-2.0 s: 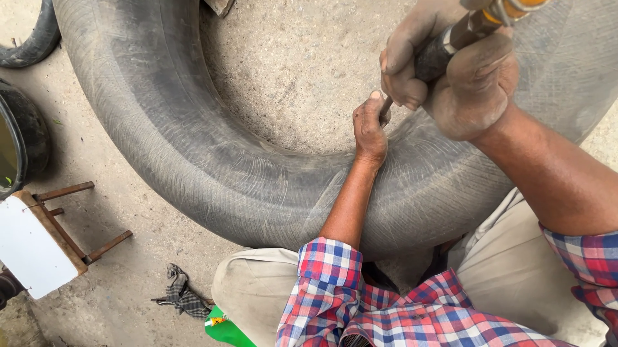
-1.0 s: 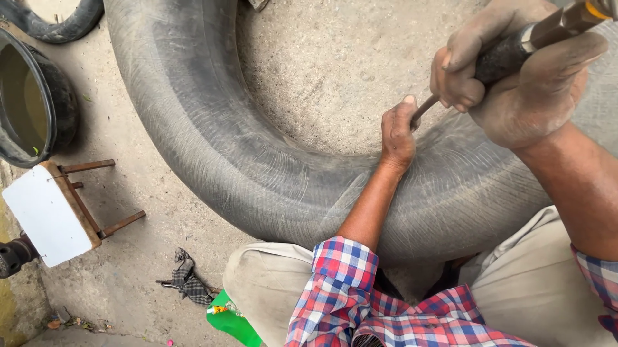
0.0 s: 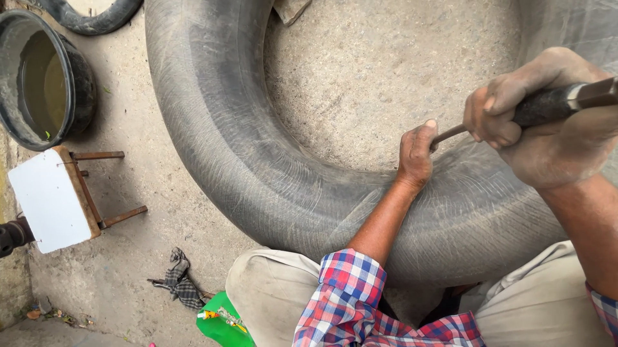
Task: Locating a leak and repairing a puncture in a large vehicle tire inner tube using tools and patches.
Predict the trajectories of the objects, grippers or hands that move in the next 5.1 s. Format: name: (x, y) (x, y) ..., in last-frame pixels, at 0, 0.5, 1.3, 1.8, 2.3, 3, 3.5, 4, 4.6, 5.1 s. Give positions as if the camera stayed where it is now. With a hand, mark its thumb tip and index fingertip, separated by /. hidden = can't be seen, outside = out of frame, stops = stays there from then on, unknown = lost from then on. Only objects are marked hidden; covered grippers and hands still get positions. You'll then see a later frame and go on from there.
air inflator with orange hose: (541, 108) (551, 105) (556, 103) (558, 107) (469, 115) (507, 92) (499, 97) (508, 105) (497, 114) (492, 121)
left hand: (428, 122)/(432, 146) (431, 122)/(437, 147) (432, 122)/(437, 147) (431, 127)/(436, 152) (430, 117)/(436, 140) (420, 116)/(428, 138) (415, 115)/(423, 133) (418, 114)/(426, 132) stops
right hand: outside/(494, 117) outside/(501, 106) (597, 98)/(505, 95) (546, 131)/(517, 126) (497, 97)/(488, 86) (553, 92)/(471, 100) (556, 102)/(460, 107) (564, 121)/(468, 113) (554, 119)/(462, 117) (549, 126)/(459, 120)

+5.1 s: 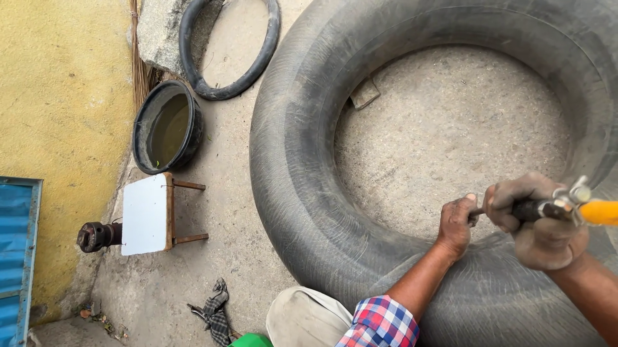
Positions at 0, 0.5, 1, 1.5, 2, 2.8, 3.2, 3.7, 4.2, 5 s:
air inflator with orange hose: (529, 210) (550, 196) (560, 195) (548, 208) (542, 203) (561, 199) (568, 187) (562, 198) stops
right hand: (576, 223)/(501, 204) (606, 202)/(521, 188) outside/(530, 189) (602, 221)/(517, 202) (580, 222)/(511, 197) outside/(522, 193) outside/(530, 183) (609, 220)/(526, 193) (598, 208)/(526, 191) (603, 206)/(528, 188)

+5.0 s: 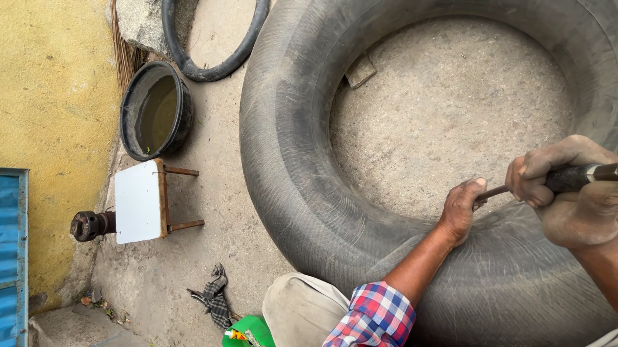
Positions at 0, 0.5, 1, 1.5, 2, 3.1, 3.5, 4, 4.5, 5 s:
air inflator with orange hose: (566, 178) (569, 186) (568, 178) (561, 176) (563, 177) (574, 177) (576, 178) (568, 179) (572, 181) (579, 181)
left hand: (481, 181)/(484, 196) (476, 186)/(478, 204) (477, 183)/(476, 201) (475, 183)/(473, 201) (468, 183)/(474, 200) (460, 184)/(469, 200) (459, 181)/(469, 201) (457, 183)/(467, 199) (474, 185)/(471, 203) (478, 183)/(477, 200)
right hand: (612, 185)/(532, 169) outside/(529, 183) outside/(528, 178) (615, 198)/(525, 172) (613, 204)/(523, 177) (612, 199)/(522, 172) (608, 202)/(519, 174) (596, 203)/(516, 175) outside/(535, 181) outside/(540, 178)

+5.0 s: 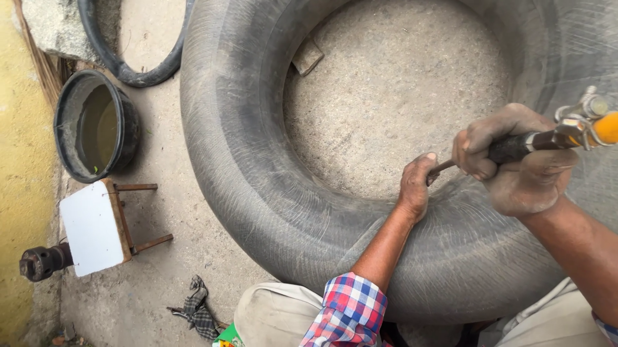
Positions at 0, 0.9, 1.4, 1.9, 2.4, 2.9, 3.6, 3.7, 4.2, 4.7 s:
air inflator with orange hose: (509, 148) (509, 139) (506, 141) (507, 143) (511, 138) (502, 151) (509, 145) (508, 148) (520, 143) (515, 148)
right hand: (567, 162)/(475, 150) (541, 147)/(470, 140) (554, 146)/(475, 139) (552, 158)/(471, 144) (564, 148)/(478, 139) (548, 165)/(465, 149) (563, 158)/(472, 148) (563, 162)/(471, 150) (577, 153)/(482, 141) (554, 170)/(477, 146)

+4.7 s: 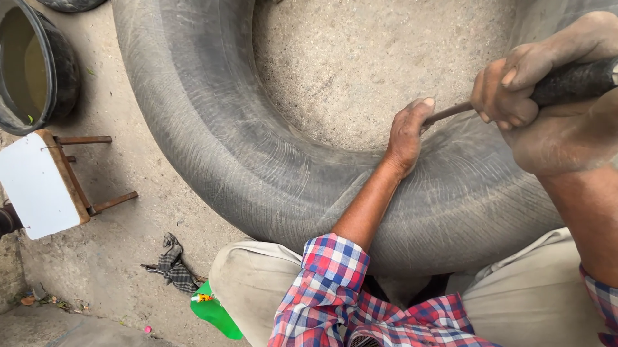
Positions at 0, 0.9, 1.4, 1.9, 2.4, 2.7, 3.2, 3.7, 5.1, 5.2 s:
air inflator with orange hose: (568, 84) (569, 88) (569, 88) (579, 86) (579, 86) (579, 85) (579, 88) (577, 90) (556, 106) (542, 94)
right hand: outside/(508, 84) (596, 122)/(508, 92) outside/(513, 83) (574, 103)/(534, 114) (564, 90)/(536, 108) (570, 92)/(531, 108) (564, 104)/(532, 112) (567, 113)/(532, 117) (536, 124)/(513, 113) (536, 114)/(505, 100)

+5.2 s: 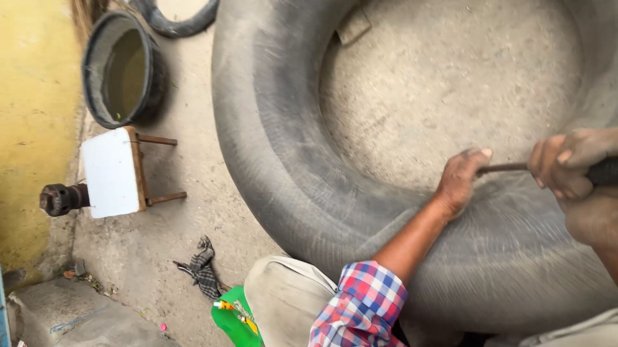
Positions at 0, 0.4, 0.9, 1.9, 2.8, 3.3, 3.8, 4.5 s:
air inflator with orange hose: (599, 172) (605, 153) (607, 165) outside outside hidden hidden hidden
large gray inner tube: (319, 195) (319, 195) (319, 195) (319, 195) (319, 195) (319, 195) (316, 193) (219, 170)
left hand: (486, 153)/(491, 163) (483, 158)/(481, 174) (482, 155)/(480, 169) (482, 159)/(484, 172) (457, 153)/(462, 161) (441, 154)/(443, 179) (376, 186)/(381, 207) (242, 164)/(254, 179)
right hand: (591, 188)/(561, 171) (602, 173)/(570, 170) outside/(557, 159) outside/(583, 158) outside unknown

